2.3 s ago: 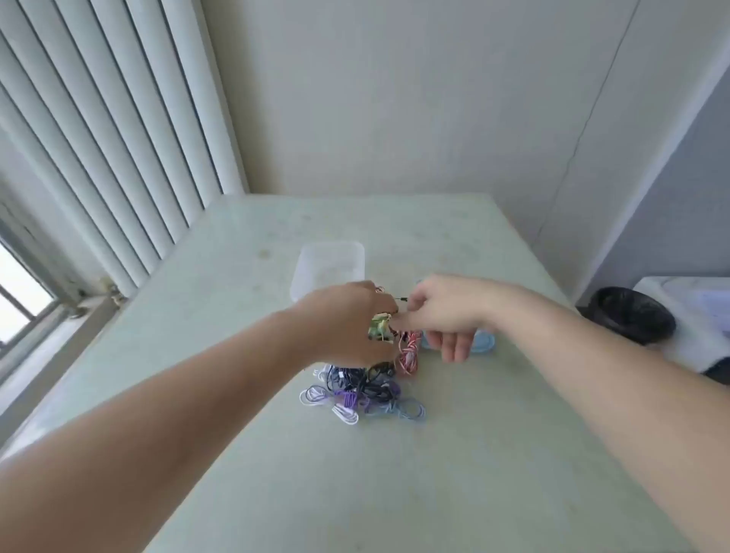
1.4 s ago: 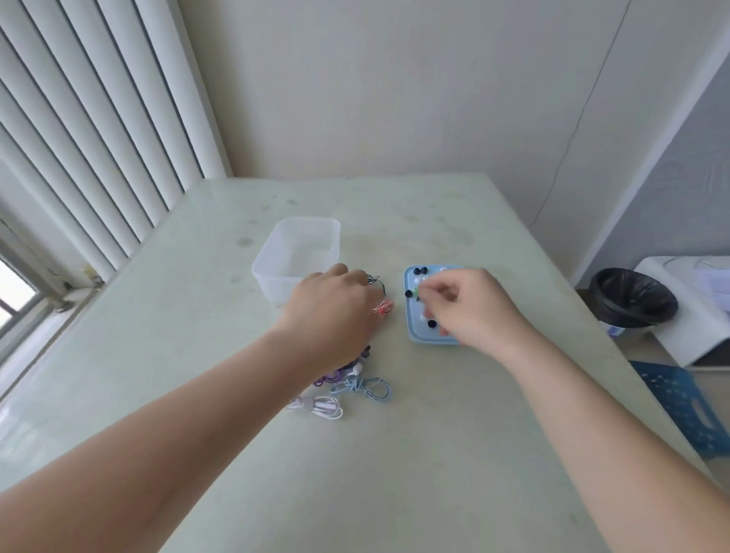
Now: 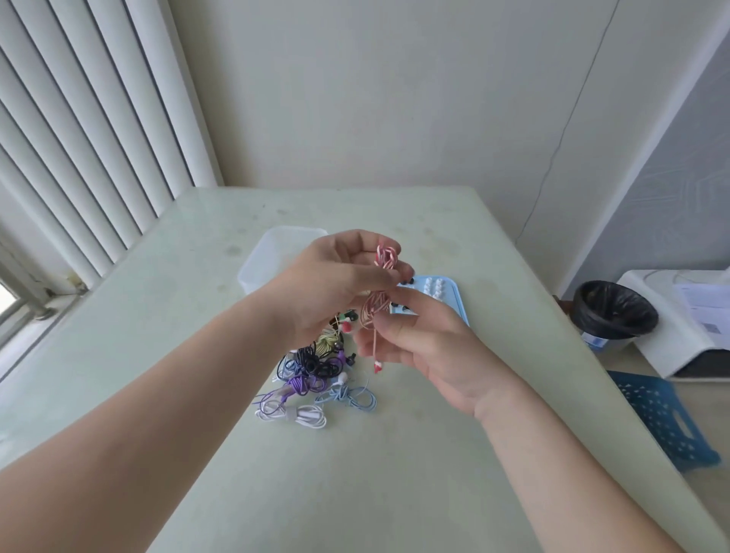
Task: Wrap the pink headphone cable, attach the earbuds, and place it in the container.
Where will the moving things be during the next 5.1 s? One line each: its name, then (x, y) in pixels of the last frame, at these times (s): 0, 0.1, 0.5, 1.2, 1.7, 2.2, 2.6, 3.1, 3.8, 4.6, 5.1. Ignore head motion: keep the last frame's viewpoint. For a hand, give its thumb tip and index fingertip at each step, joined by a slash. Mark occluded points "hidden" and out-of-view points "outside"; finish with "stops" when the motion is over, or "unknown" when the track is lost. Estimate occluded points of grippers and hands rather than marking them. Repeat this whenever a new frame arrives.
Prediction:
pink earphones: (380, 285) (383, 283) (375, 267) (394, 379) (380, 376) (387, 381) (388, 376) (392, 371) (386, 369) (393, 373) (393, 371)
black ear tip: hidden hidden hidden hidden hidden hidden hidden hidden hidden (434, 332) (419, 311)
left hand: (395, 281)/(396, 257) (402, 274)/(396, 251) (372, 258)/(352, 232) (390, 339)/(401, 338) (379, 339)/(389, 331) (391, 338)/(373, 319) (382, 341)/(379, 323) (392, 328)/(399, 323) (390, 323)/(394, 313) (404, 325)/(404, 325) (398, 325)/(402, 317)
right hand: (373, 316)/(365, 304) (373, 318)/(364, 303) (400, 305)/(390, 305) (427, 345)/(416, 322) (426, 357)/(415, 328) (432, 332)/(431, 311) (430, 326)/(420, 314) (412, 332)/(413, 323) (415, 334)/(411, 324) (437, 327)/(436, 326) (427, 319)/(423, 310)

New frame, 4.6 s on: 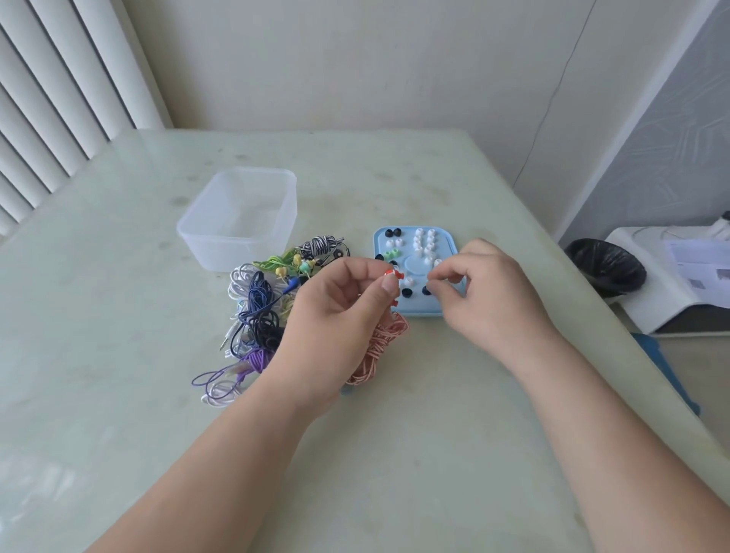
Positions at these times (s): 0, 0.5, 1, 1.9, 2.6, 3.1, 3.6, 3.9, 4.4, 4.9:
pink earphones: (379, 342) (378, 339) (378, 334) (382, 341) (379, 336) (369, 332) stops
black ear tip: (427, 291) (410, 264) (403, 273) (403, 284) (394, 273) (374, 260) (381, 262) (375, 259) stops
black ear tip: (407, 293) (407, 293) (407, 293) (407, 293) (407, 293) (407, 293) (395, 283) (388, 276) stops
left hand: (392, 281)/(391, 280) (384, 281)/(389, 271) (382, 280)/(391, 275) (388, 289)/(401, 290) (385, 281)/(387, 281) (364, 270)/(367, 270) (375, 269)/(375, 264) (377, 270)/(367, 267) (382, 280)/(377, 271) (386, 285)/(380, 275)
right hand: (431, 284)/(429, 283) (420, 273)/(414, 262) (407, 282)/(401, 267) (411, 289)/(401, 281) (406, 277)/(394, 270) (423, 264)/(419, 262) (408, 276)/(405, 281) (394, 284)/(391, 269) (397, 284)/(390, 271) (398, 290)/(396, 275)

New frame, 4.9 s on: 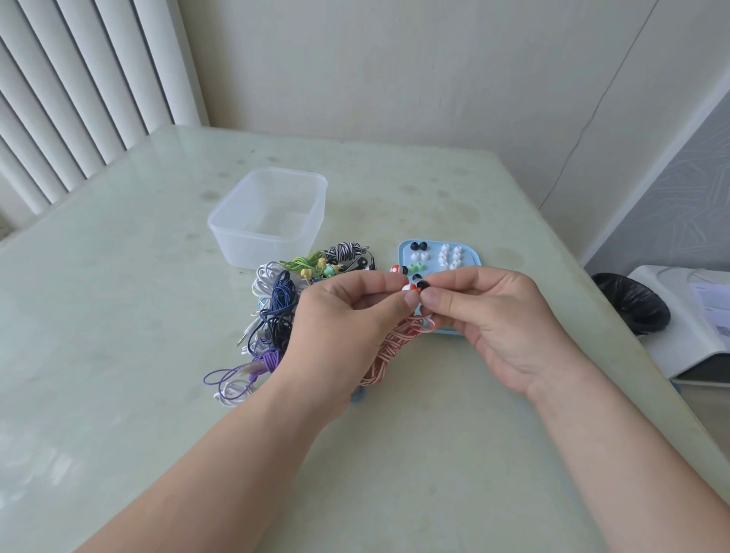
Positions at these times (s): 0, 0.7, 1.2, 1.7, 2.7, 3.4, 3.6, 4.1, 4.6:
pink earphones: (394, 342) (393, 341) (392, 341) (393, 338) (398, 342) (395, 346) (388, 342) (389, 227) (288, 207)
black ear tip: (422, 286) (419, 284) (416, 279) (411, 281) (420, 285) (418, 281) (415, 267) (390, 219) (285, 195)
left hand: (414, 297)/(408, 287) (414, 298)/(409, 288) (415, 294)/(406, 284) (414, 295)/(404, 287) (413, 296)/(414, 287) (407, 293)/(413, 287) (403, 284)/(404, 276) (385, 234)/(379, 217) (288, 204)/(279, 196)
right hand: (427, 303)/(425, 288) (428, 293)/(425, 283) (425, 294)/(425, 279) (427, 290)/(418, 280) (426, 289)/(415, 286) (423, 286)/(414, 270) (419, 309)/(413, 270) (388, 238)/(389, 236) (334, 180)/(319, 172)

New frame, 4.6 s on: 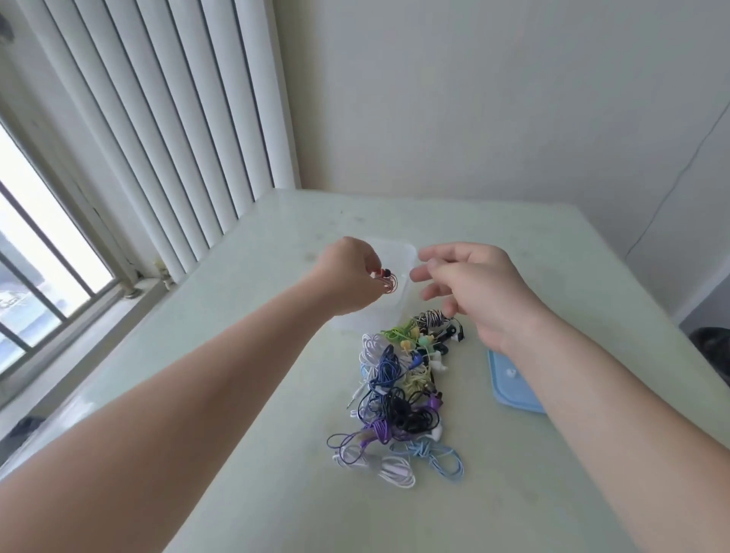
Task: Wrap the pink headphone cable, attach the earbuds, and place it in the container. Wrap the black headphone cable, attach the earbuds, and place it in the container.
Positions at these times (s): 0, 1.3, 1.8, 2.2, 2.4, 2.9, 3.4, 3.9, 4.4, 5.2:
pink earphones: (387, 280) hidden (376, 301) stops
black earphones: (413, 418) (417, 324) (460, 379) (477, 374) (482, 388) (479, 406) (483, 410) (497, 398) (499, 407) (498, 413)
left hand: (389, 281)/(380, 272) (439, 314)/(453, 332) (519, 346)/(487, 353) (515, 353)/(501, 315) (524, 354)/(521, 359) (504, 360)/(510, 353) (515, 364)/(520, 354) (498, 349)/(502, 338) (508, 357)/(511, 348) (486, 348)/(490, 342)
right hand: (434, 266)/(421, 258) (479, 387)/(465, 345) (523, 350)/(511, 338) (536, 357)/(538, 339) (527, 361)/(520, 340) (521, 374)/(520, 349) (516, 371)/(512, 344) (517, 382)/(521, 366) (522, 374)/(515, 366) (503, 340)/(518, 348)

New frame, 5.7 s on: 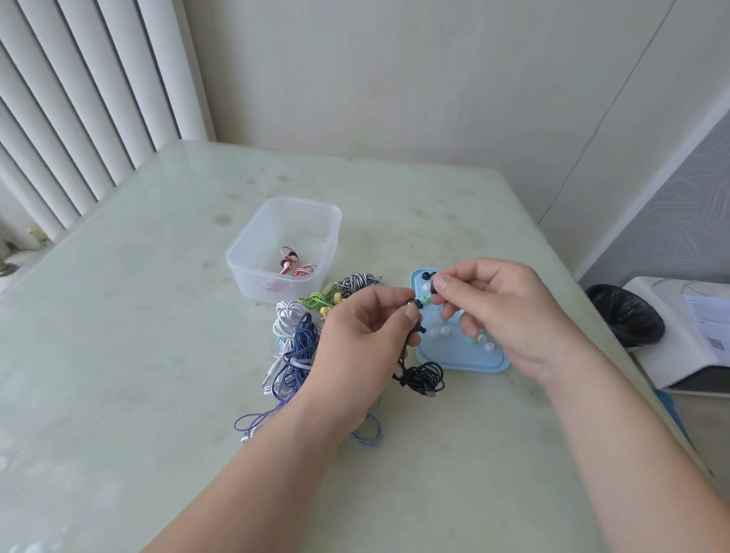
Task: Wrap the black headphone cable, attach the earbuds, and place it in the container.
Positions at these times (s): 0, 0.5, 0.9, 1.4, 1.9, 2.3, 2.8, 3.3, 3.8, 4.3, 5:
black earphones: (421, 374) (422, 375) (421, 377) (425, 388) (424, 399) (422, 383) (424, 386) (431, 385) (427, 385) (428, 382) (434, 367)
black ear tip: (435, 287) (438, 313) (436, 315) (440, 321) (446, 334) (434, 317) (435, 314) (440, 311) (434, 313) (423, 309) (425, 305)
left hand: (411, 309)/(415, 300) (421, 317)/(427, 309) (419, 316)/(423, 310) (427, 323)/(426, 326) (434, 336)/(437, 337) (422, 324)/(424, 320) (424, 325)/(426, 322) (426, 319)/(425, 316) (424, 321)/(424, 319) (419, 317)/(415, 318) (420, 316)/(413, 313)
right hand: (439, 283)/(435, 289) (446, 322)/(437, 308) (442, 321)/(436, 307) (446, 328)/(433, 315) (451, 337)/(444, 328) (443, 322)/(432, 316) (442, 321)/(436, 319) (446, 318)/(440, 319) (442, 320)/(433, 318) (431, 316)/(431, 318) (444, 307)/(436, 309)

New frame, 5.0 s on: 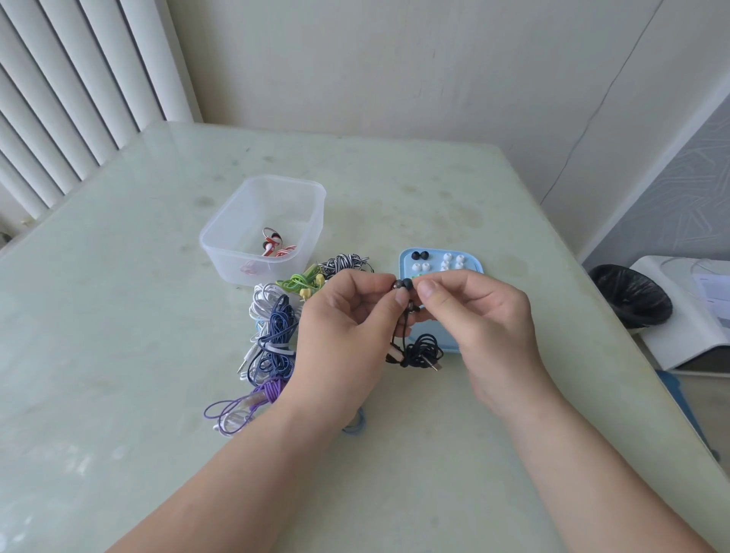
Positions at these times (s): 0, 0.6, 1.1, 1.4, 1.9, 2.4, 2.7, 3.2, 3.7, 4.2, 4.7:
black earphones: (416, 349) (421, 361) (417, 343) (409, 329) (409, 326) (413, 339) (419, 339) (415, 336) (412, 335) (408, 330) (418, 331)
black ear tip: (407, 284) (417, 295) (401, 282) (382, 272) (386, 267) (393, 280) (399, 283) (400, 283) (393, 280) stops
black ear tip: hidden hidden hidden hidden (415, 260) (419, 289) (424, 288) (420, 289) (412, 287) (409, 280) (420, 279)
left hand: (402, 296)/(394, 293) (409, 302)/(413, 299) (404, 301)/(394, 284) (391, 292)/(380, 271) (395, 290)/(385, 262) (401, 300)/(395, 274) (408, 302)/(402, 276) (407, 301)/(401, 276) (400, 297)/(393, 273) (399, 291)/(390, 269) (401, 291)/(396, 266)
right hand: (427, 286)/(418, 287) (426, 298)/(410, 295) (429, 280)/(426, 283) (407, 279)/(401, 276) (423, 260)/(418, 260) (424, 299)/(417, 287) (426, 306)/(429, 289) (426, 301)/(425, 289) (413, 298)/(418, 287) (421, 290)/(408, 283) (427, 292)/(423, 281)

